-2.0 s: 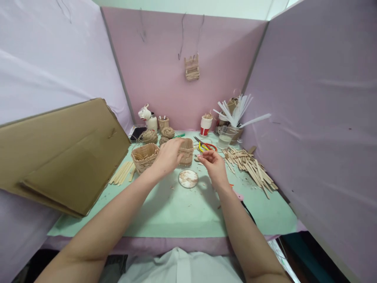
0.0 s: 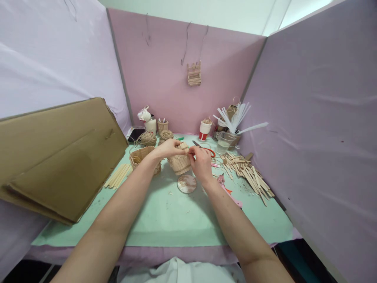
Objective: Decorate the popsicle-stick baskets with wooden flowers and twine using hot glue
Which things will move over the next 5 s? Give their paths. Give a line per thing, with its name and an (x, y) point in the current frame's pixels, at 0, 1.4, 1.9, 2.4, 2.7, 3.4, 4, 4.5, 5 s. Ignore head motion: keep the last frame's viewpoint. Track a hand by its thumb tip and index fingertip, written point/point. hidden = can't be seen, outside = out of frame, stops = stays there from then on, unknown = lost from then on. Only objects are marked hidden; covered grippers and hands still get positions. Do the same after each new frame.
right hand: (190, 153)/(188, 152) (192, 158)/(192, 156) (192, 158)/(191, 156) (189, 157)/(192, 158) (189, 158)/(192, 158) (189, 157)/(192, 158) (188, 158)/(192, 157) (198, 151)/(198, 155) (202, 150)/(201, 153)

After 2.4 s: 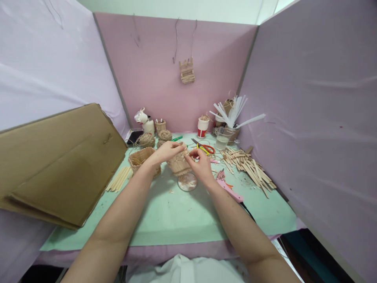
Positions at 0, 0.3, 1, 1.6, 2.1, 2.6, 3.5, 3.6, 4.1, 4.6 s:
small popsicle-stick basket: (179, 161) (179, 162) (179, 162) (180, 162) (181, 154) (183, 155) (180, 153) stops
left hand: (186, 146)/(181, 153) (186, 147)/(181, 154) (187, 147)/(181, 155) (187, 147)/(179, 155) (186, 148)/(179, 154) (189, 154)/(187, 154) (182, 171)/(185, 171) (181, 172)/(185, 171) (180, 175)/(183, 175) (184, 170)/(185, 172)
right hand: (187, 155)/(190, 156) (187, 156)/(190, 156) (187, 156)/(190, 156) (186, 156)/(190, 156) (195, 149)/(195, 152) (199, 147)/(199, 150) (198, 173)/(194, 175) (198, 173)/(194, 174) (190, 174)/(189, 177) (187, 167)/(187, 171)

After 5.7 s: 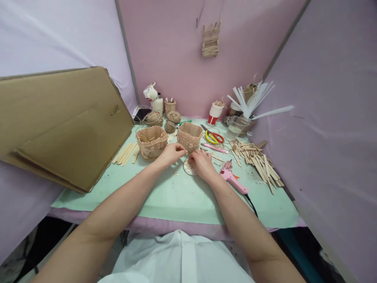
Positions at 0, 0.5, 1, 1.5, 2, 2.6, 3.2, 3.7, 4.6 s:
pale wooden petal cluster: (187, 153) (187, 152) (187, 152) (188, 153) (194, 150) (195, 150) (195, 150) (196, 151) (188, 151)
left hand: (187, 152)/(186, 154) (187, 152)/(186, 154) (187, 152)/(186, 154) (188, 152)/(187, 154) (197, 149)/(194, 151) (197, 150)/(191, 150) (199, 151)/(194, 152) (199, 152)/(195, 153) (191, 150)/(188, 150)
right hand: (191, 159)/(189, 161) (191, 159)/(189, 162) (190, 160)/(189, 162) (193, 155)/(192, 157) (194, 149)/(196, 151) (195, 150)/(195, 151) (196, 150)/(196, 151) (196, 150)/(195, 152) (203, 156)/(197, 157)

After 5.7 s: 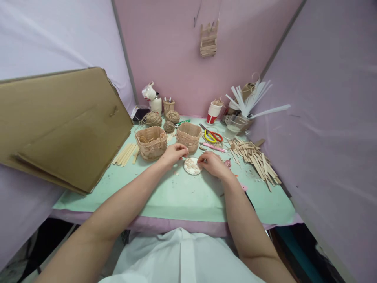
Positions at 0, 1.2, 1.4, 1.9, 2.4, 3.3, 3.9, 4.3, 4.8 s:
pale wooden petal cluster: (188, 152) (194, 155) (194, 155) (194, 155) (190, 152) (192, 154) stops
left hand: (190, 151)/(188, 151) (196, 156)/(193, 153) (196, 156)/(193, 153) (197, 156)/(194, 154) (190, 154)/(190, 152) (192, 156)/(192, 154) (199, 156)/(195, 154) stops
right hand: (202, 163)/(198, 164) (197, 155)/(196, 154) (197, 154)/(195, 154) (196, 154)/(193, 155) (200, 159)/(197, 159) (199, 157)/(194, 157) (196, 155)/(195, 155) (196, 155)/(196, 155) (209, 176)/(206, 175)

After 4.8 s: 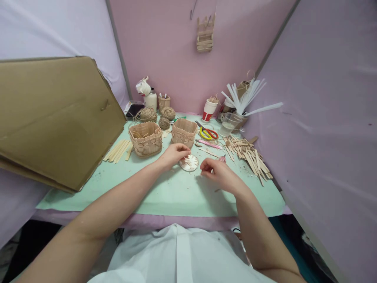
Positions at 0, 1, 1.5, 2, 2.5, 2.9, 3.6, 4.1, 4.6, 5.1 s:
pink hot glue gun: (222, 160) (221, 166) (218, 161) (217, 161) (217, 161) (218, 162) (217, 161) (223, 161) (229, 169) (232, 172)
right hand: (205, 172)/(202, 171) (221, 170)/(223, 169) (219, 161)/(208, 166) (219, 162)/(208, 169) (219, 162)/(207, 166) (219, 162)/(209, 171) (219, 163)/(208, 170) (221, 163)/(217, 170) (226, 173)/(226, 172) (205, 185)/(202, 190)

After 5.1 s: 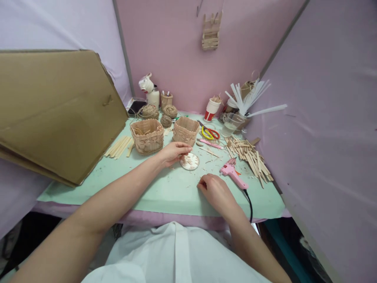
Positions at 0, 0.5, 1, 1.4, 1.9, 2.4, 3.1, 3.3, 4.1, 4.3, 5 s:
right hand: (204, 184)/(202, 189) (199, 149)/(197, 151) (195, 149)/(193, 152) (194, 150)/(193, 153) (194, 149)/(193, 153) (194, 149)/(192, 153) (195, 148)/(194, 151) (194, 148)/(193, 152) (195, 150)/(194, 153) stops

